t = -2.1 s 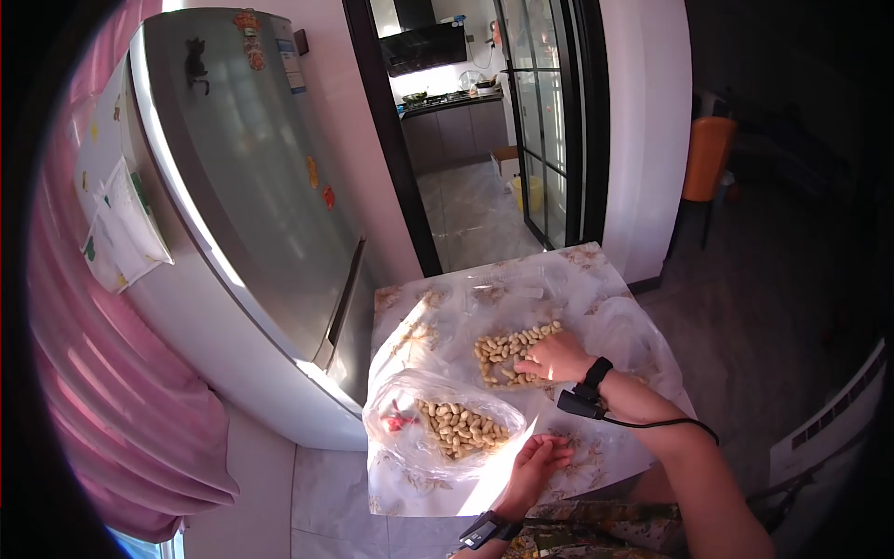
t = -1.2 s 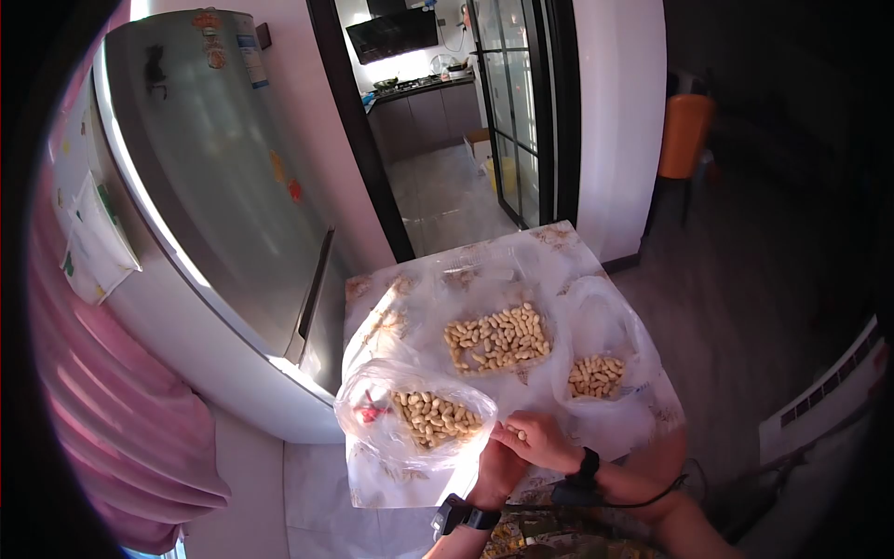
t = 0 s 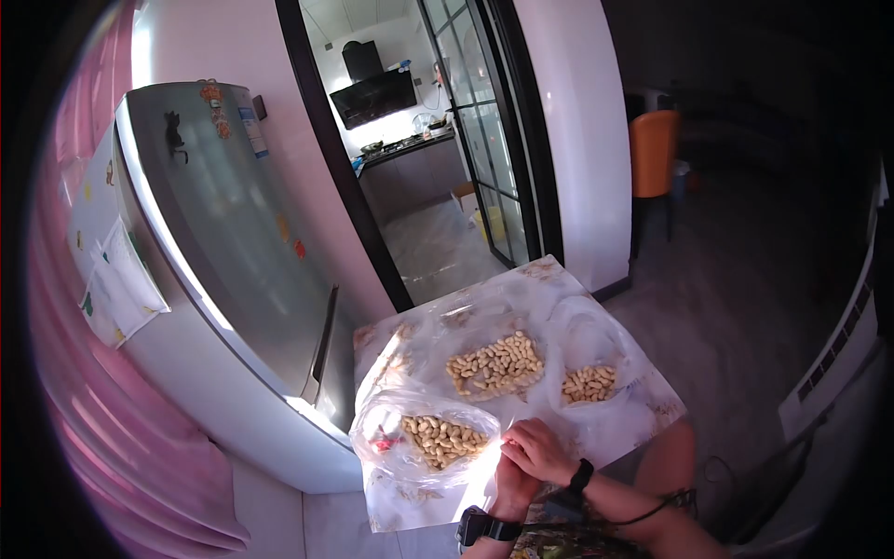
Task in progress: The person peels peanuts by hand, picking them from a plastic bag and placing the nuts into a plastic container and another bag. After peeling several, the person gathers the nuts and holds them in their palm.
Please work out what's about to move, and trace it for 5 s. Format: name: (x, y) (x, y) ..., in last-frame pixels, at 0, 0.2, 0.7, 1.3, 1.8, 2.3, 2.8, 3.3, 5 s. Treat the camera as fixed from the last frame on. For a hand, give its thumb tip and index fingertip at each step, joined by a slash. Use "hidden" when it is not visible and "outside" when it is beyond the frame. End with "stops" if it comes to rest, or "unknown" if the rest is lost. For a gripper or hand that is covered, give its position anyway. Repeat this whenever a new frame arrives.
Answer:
right hand: (505, 447)/(510, 441) (504, 447)/(510, 442) (506, 448)/(508, 443) (541, 433)/(542, 423) (539, 451)/(538, 439) (531, 457)/(530, 443) (533, 455)/(530, 446) (535, 447)/(535, 437) (541, 438)/(543, 426)

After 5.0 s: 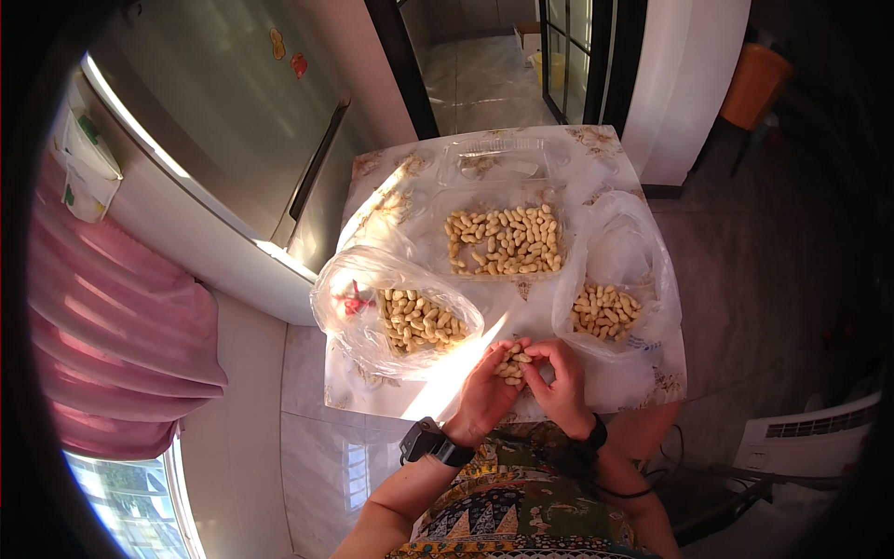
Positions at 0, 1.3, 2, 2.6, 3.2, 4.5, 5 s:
single peanut in shell: (524, 358) (589, 335) hidden hidden hidden hidden hidden
right hand: (525, 365)/(532, 353) (588, 341)/(597, 335) (504, 374)/(503, 360) (507, 377)/(502, 366) (528, 360)/(529, 350) stops

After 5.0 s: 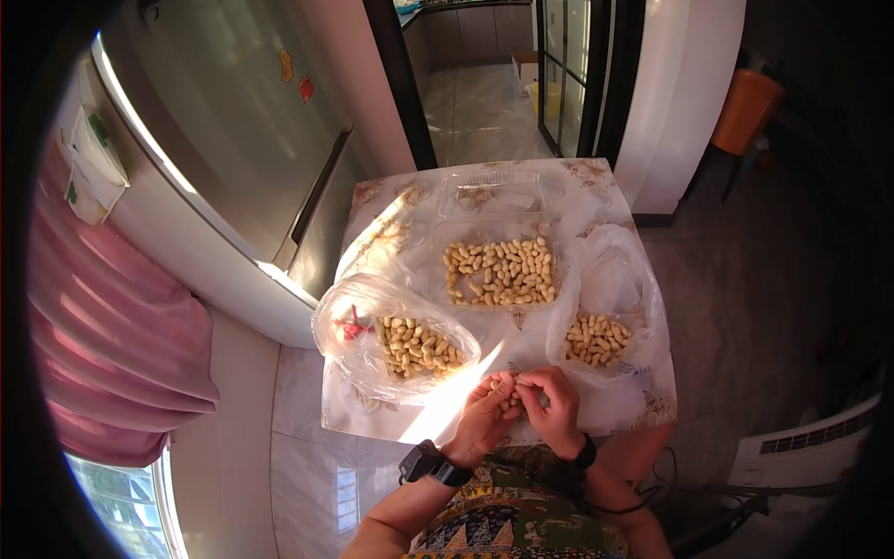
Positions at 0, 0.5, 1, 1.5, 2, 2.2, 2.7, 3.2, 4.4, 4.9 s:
single peanut in shell: (517, 384) (516, 383) (516, 381) (515, 378) (484, 384) (448, 378) hidden hidden hidden hidden
right hand: (520, 386)/(525, 378) (525, 385)/(525, 377) (524, 384)/(525, 376) (523, 384)/(524, 375) (494, 394)/(494, 387) (458, 392)/(450, 387) (509, 403)/(509, 394) (508, 401)/(513, 386) (525, 392)/(529, 385) (526, 390)/(528, 382)

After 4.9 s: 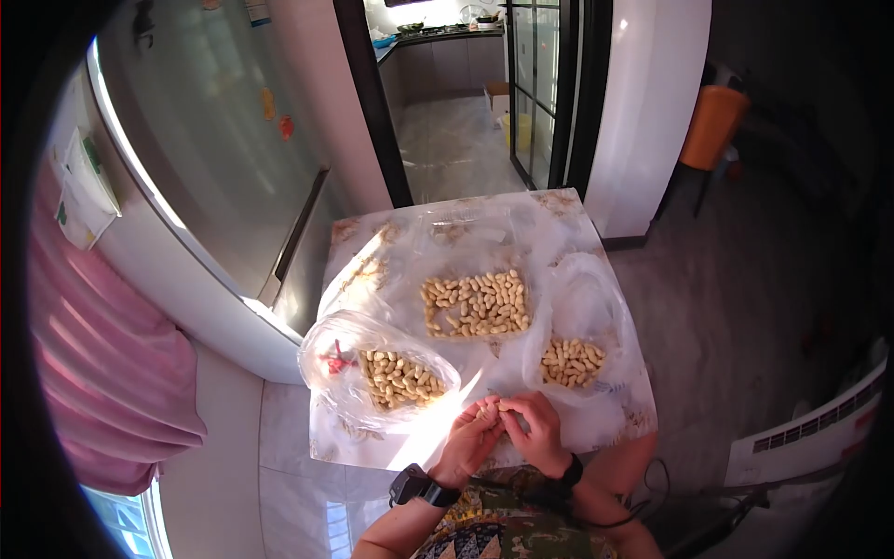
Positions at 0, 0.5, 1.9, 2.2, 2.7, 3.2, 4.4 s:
right hand: (505, 413)/(507, 405) (501, 415)/(510, 407) (507, 412)/(509, 406) (507, 412)/(509, 403) (506, 411)/(507, 403) (498, 414)/(501, 406) (495, 410)/(498, 389)

